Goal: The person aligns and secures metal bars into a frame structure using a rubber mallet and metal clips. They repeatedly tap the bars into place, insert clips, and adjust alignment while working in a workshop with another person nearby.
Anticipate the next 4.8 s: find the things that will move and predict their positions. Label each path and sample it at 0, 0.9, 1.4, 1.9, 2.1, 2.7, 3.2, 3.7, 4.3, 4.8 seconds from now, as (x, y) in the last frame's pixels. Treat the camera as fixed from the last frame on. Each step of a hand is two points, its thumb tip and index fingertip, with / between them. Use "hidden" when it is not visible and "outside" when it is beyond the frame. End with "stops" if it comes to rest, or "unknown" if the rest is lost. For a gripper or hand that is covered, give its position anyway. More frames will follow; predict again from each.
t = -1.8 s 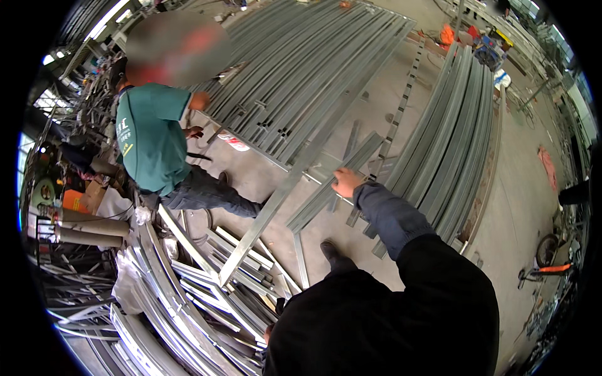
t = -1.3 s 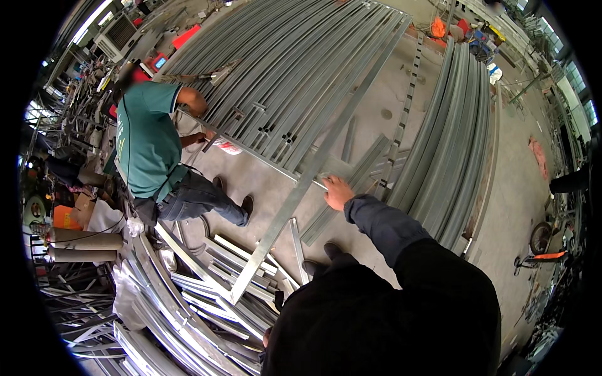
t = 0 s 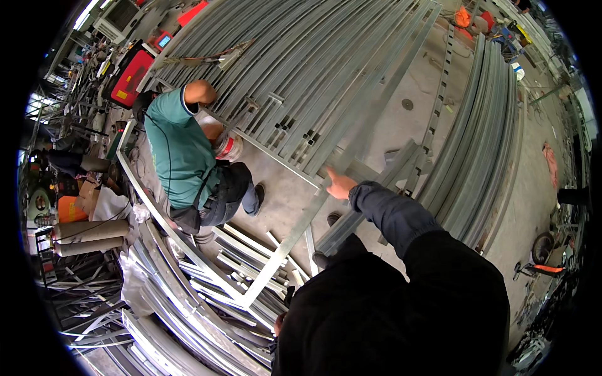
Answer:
bunch of short square metal tubes: hidden hidden hidden hidden hidden hidden (223, 154) (223, 154) (290, 188) (300, 190)
left hand: (291, 316)/(285, 311) (283, 306)/(278, 301) (283, 306)/(281, 303) (288, 299)/(285, 295) (285, 297)/(282, 292) (283, 306)/(279, 299) (282, 311)/(279, 303) (279, 300)/(277, 287) (291, 228)/(282, 209) (319, 212)/(309, 197)
right hand: (329, 188)/(330, 166) (339, 221)/(339, 209) (344, 199)/(346, 187) (343, 191)/(341, 171) (341, 190)/(339, 174) (334, 183)/(336, 169) (315, 158)/(313, 149) (294, 174)/(289, 171) (305, 175)/(299, 167) (330, 184)/(323, 175)

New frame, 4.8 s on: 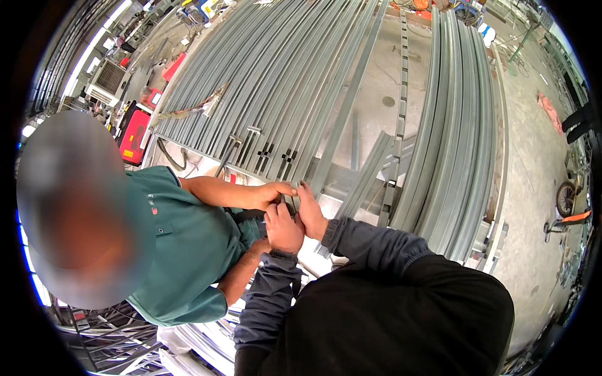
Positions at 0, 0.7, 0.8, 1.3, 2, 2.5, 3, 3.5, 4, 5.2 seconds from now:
bunch of short square metal tubes: (290, 202) (337, 201) (350, 214) (429, 281) (508, 309) (542, 249) (539, 165) (517, 110) (497, 44) outside
short square metal tube: hidden (352, 198) (366, 212) (450, 282) (524, 315) (551, 271) (564, 169) (553, 102) hidden hidden
left hand: (297, 214)/(284, 202) (348, 230)/(338, 218) (362, 241)/(353, 229) (441, 289)/(443, 281) (522, 311)/(521, 308) (556, 252)/(555, 248) (557, 164)/(553, 163) (530, 97)/(526, 98) (505, 37)/(501, 36) outside
right hand: (301, 187)/(300, 182) (350, 202)/(344, 186) (366, 218)/(360, 199) (449, 286)/(453, 270) (523, 316)/(531, 302) (553, 270)/(553, 262) (530, 274)/(529, 278) (554, 102)/(552, 101) (538, 97)/(538, 100) outside

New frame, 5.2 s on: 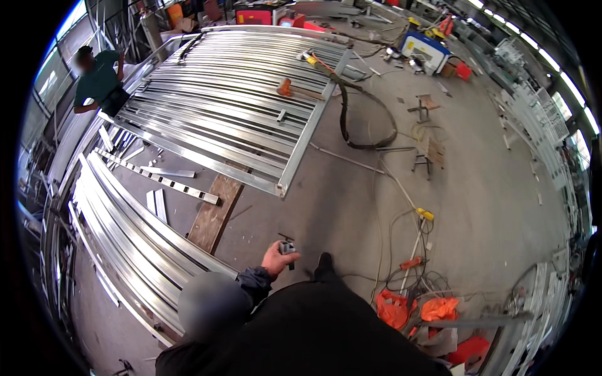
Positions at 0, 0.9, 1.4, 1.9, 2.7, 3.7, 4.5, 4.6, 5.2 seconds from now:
bunch of short square metal tubes: (287, 251) (255, 158) (271, 133) (278, 129) (276, 130) (269, 129) (278, 131) stops
short square metal tube: hidden (279, 106) (258, 106) (256, 110) stops
left hand: (297, 257)/(291, 248) (263, 153)/(256, 157) (280, 126)/(270, 134) (285, 122)/(272, 135) (282, 123)/(273, 135) (277, 120)/(269, 128) (285, 124)/(276, 135) stops
right hand: (376, 314)/(378, 316) (285, 106)/(285, 107) (264, 106)/(260, 104) (258, 112)/(258, 111) (267, 112)/(266, 110) (267, 117)/(265, 119) (252, 121)/(249, 120) (253, 121)/(249, 121) (257, 127)/(252, 125)

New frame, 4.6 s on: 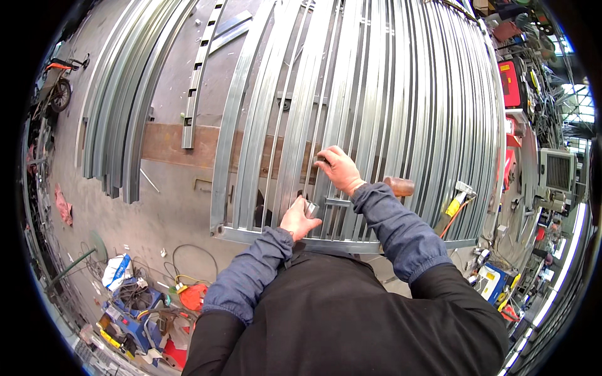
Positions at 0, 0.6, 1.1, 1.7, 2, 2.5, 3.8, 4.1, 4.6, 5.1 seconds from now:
orange rubber mallet: (400, 188) (400, 188) (400, 188) (400, 188) (400, 188) (400, 188) (397, 192) (393, 183) (274, 197) (277, 195)
bunch of short square metal tubes: (309, 209) (308, 207) (305, 205) (294, 210) (303, 216) (304, 217) (285, 227) stops
short square metal tube: (321, 159) (317, 167) (308, 164) stops
left hand: (319, 221)/(304, 204) (318, 220)/(303, 203) (316, 220)/(311, 204) (300, 219)/(289, 215) (306, 228)/(298, 217) (306, 227)/(297, 215) (286, 233)/(279, 231) (287, 235)/(280, 231) (287, 237)/(280, 223) (285, 237)/(279, 220)
right hand: (318, 163)/(321, 155) (314, 169)/(317, 160) (315, 202)/(314, 194) (319, 161)/(321, 150) (315, 165)/(315, 154) (311, 168)/(310, 159) (389, 210)/(400, 207) (388, 200)/(393, 190) (295, 201)/(286, 185) (300, 201)/(292, 185)

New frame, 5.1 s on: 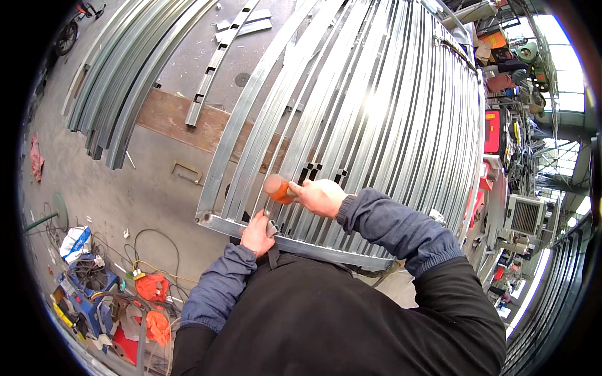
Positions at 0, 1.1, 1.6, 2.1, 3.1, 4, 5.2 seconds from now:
orange rubber mallet: (281, 190) (295, 206) (373, 200) (375, 195) stops
bunch of short square metal tubes: (272, 227) (268, 227) (272, 210) (264, 202) (271, 209) (275, 143) (275, 153)
short square metal tube: hidden hidden hidden (288, 166) (280, 159) (269, 153) (269, 153)
left hand: (270, 235)/(266, 217) (270, 237)/(266, 221) (276, 226)/(274, 205) (269, 215)/(260, 183) (275, 217)/(258, 187) (277, 218)/(260, 192) (273, 204)/(249, 178)
right hand: (299, 200)/(293, 183) (315, 220)/(311, 201) (359, 214)/(368, 205) (293, 170)/(295, 163) (286, 168)/(286, 155) (274, 149)/(280, 141) (276, 157)/(277, 146)

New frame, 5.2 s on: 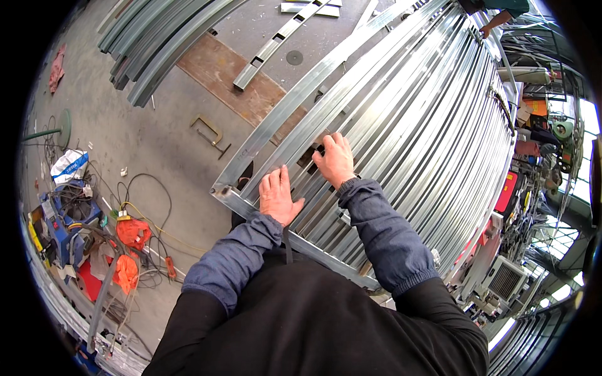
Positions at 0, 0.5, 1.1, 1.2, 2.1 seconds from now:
orange rubber mallet: (402, 226) (402, 226) (390, 228) (388, 228) (299, 118)
left hand: (300, 200)/(284, 166) (281, 190)/(260, 160) (271, 195)/(253, 165) (271, 196)/(253, 164) (277, 198)/(257, 166)
right hand: (319, 154)/(324, 144) (327, 160)/(337, 141) (388, 234)/(401, 233) (376, 237)/(387, 236) (324, 127)/(329, 117)

